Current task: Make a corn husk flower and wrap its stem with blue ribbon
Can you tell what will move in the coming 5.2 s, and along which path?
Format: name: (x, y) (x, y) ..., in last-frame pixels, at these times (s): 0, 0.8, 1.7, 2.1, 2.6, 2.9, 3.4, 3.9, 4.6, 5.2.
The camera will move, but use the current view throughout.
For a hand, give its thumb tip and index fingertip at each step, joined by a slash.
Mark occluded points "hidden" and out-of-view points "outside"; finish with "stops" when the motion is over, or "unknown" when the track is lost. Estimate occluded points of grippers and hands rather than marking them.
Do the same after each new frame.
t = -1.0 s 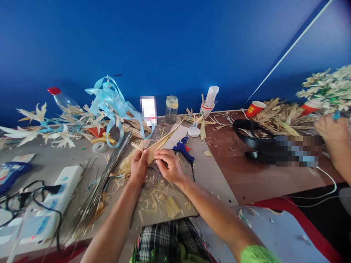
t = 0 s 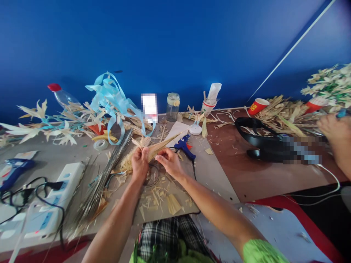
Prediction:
pale corn husk piece: (159, 146) (163, 152) (153, 148) (153, 148) (152, 146) (158, 147) (168, 148) (171, 147) stops
small corn husk flower: (141, 143) (142, 144) (128, 142) (127, 142) (128, 143) (136, 142) (145, 143) (149, 143) (156, 142) (155, 143)
black-handled scissors: hidden hidden (165, 160) (168, 153) (167, 150) hidden hidden hidden hidden hidden
left hand: (148, 148)/(150, 151) (146, 148)/(148, 153) (137, 145)/(137, 154) (136, 145)/(136, 154) (137, 145)/(139, 149) (143, 147)/(146, 150) (154, 149)/(154, 148) (154, 149)/(157, 147) (161, 153)/(162, 148) (160, 152)/(161, 151)
right hand: (156, 156)/(160, 157) (155, 161)/(155, 166) (164, 162)/(165, 153) (167, 156)/(169, 144) (169, 151)/(168, 148) (161, 152)/(161, 153) (171, 146)/(172, 149) (171, 146)/(173, 150) stops

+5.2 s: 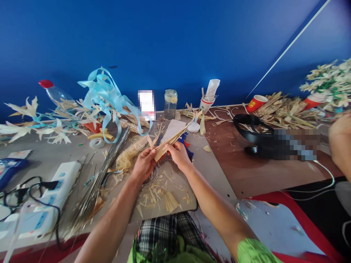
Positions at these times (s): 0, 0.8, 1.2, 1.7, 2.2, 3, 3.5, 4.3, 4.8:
pale corn husk piece: (167, 145) (163, 146) (164, 146) (145, 138) (143, 138) (143, 138) (143, 136) (151, 142) (152, 141)
small corn husk flower: (152, 141) (145, 142) (145, 142) (123, 138) (123, 139) (121, 140) (121, 139) (131, 138) (131, 138)
black-handled scissors: hidden hidden hidden (154, 149) (151, 149) (163, 152) (165, 151) (160, 157) (161, 157)
left hand: (157, 150)/(158, 149) (152, 147)/(154, 148) (154, 149)/(153, 148) (134, 143)/(133, 144) (133, 144)/(134, 143) (132, 144)/(132, 145) (133, 144)/(132, 144) (141, 144)/(141, 144) (142, 145)/(141, 145)
right hand: (166, 144)/(167, 149) (161, 148)/(165, 156) (160, 148)/(163, 154) (160, 150)/(159, 148) (150, 150)/(154, 147) (161, 154)/(161, 152) (162, 156)/(160, 148) (158, 164)/(157, 155) (159, 162)/(157, 154)

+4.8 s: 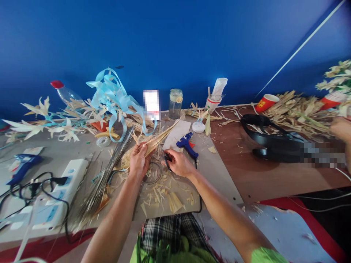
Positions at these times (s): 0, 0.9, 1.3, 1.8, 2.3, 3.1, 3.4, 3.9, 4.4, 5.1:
pale corn husk piece: (156, 141) (157, 141) (157, 142) (157, 142) (156, 143) (152, 145) (150, 147) (150, 146) (151, 146) (148, 145)
black-handled scissors: (166, 156) (166, 157) (165, 157) (165, 157) (165, 158) (165, 158) (166, 157) (168, 152) (166, 143) (166, 147)
right hand: (163, 161)/(161, 154) (163, 163)/(161, 154) (163, 163)/(161, 155) (162, 164)/(160, 156) (161, 164)/(160, 157) (164, 162)/(159, 158) (164, 161)/(161, 158) (162, 157)/(162, 149) (166, 147)/(167, 146) (167, 149)/(165, 143)

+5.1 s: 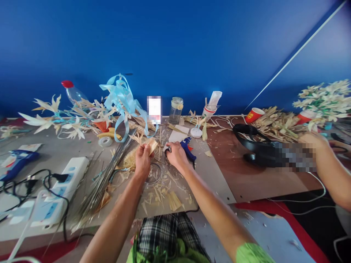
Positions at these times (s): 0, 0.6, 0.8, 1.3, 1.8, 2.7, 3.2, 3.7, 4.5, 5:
pale corn husk piece: (152, 146) (158, 147) (160, 149) (159, 148) (158, 149) (158, 147) (158, 146) (159, 146) (161, 145) (158, 147)
small corn husk flower: (139, 139) (147, 140) (151, 141) (146, 139) (145, 139) (146, 139) (148, 138) (148, 139) (153, 142) (151, 141)
black-handled scissors: (167, 149) (161, 157) stops
left hand: (150, 144)/(149, 148) (154, 147)/(154, 149) (156, 147)/(155, 151) (151, 145)/(152, 150) (150, 144)/(151, 150) (156, 146)/(154, 148) (156, 146)/(155, 149) (154, 146)/(154, 149) (163, 152)/(162, 156) (158, 148)/(160, 153)
right hand: (168, 151)/(166, 145) (157, 150)/(156, 152) (161, 149)/(163, 155) (161, 151)/(162, 153) (164, 147)/(164, 153) (162, 151)/(164, 152) (165, 149)/(163, 152) (168, 146)/(168, 154) (167, 139)/(166, 142) (162, 147)/(162, 149)

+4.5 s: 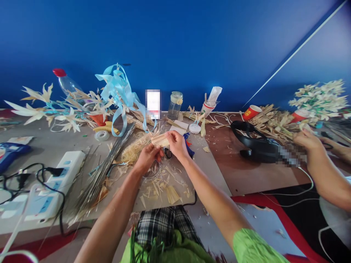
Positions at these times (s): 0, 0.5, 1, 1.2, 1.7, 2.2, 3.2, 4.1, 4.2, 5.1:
pale corn husk piece: (160, 140) (157, 141) (151, 138) (149, 137) (148, 138) (148, 137) (150, 137) stops
small corn husk flower: (152, 137) (150, 135) (143, 134) (141, 133) stops
black-handled scissors: (166, 153) (166, 153) (166, 153) (166, 153) (159, 150) (159, 149) (165, 139) (170, 145) stops
left hand: (162, 146)/(161, 150) (157, 143)/(158, 147) (151, 140)/(151, 143) (149, 139)/(148, 143) (148, 139)/(147, 144) (147, 139)/(147, 144) (149, 139)/(149, 144) (148, 139)/(148, 144) (149, 139)/(149, 145) (151, 140)/(151, 145)
right hand: (167, 134)/(165, 137) (161, 141)/(161, 143) (161, 147)/(158, 147) (163, 145)/(162, 146) (159, 152)/(167, 150) (160, 154)/(163, 147) (165, 148)/(161, 142) (161, 150)/(158, 150) stops

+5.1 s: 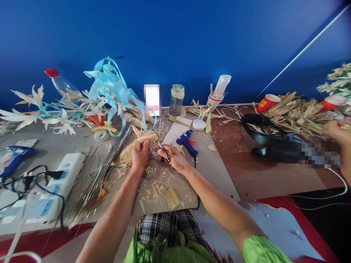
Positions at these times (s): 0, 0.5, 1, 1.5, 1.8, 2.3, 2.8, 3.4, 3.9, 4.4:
pale corn husk piece: (149, 138) (147, 137) (144, 138) (141, 140) (141, 139) (145, 140) stops
small corn husk flower: (137, 133) (137, 133) (130, 132) (126, 132) (126, 132) (130, 132) (133, 132) (134, 131) (134, 131) (130, 131)
left hand: (149, 140)/(149, 146) (145, 138)/(148, 145) (142, 138)/(142, 141) (140, 137)/(138, 142) (139, 137)/(137, 142) (143, 138)/(142, 142) (145, 138)/(142, 144) (146, 139)/(143, 145) (146, 139)/(143, 145) (143, 138)/(141, 145)
right hand: (157, 151)/(155, 151) (157, 151)/(156, 152) (154, 156)/(154, 156) (155, 162)/(155, 159) (158, 163)/(157, 161) (159, 163)/(157, 161) (159, 164)/(157, 161) (160, 162)/(158, 160) (159, 164)/(157, 160) (156, 164)/(157, 160)

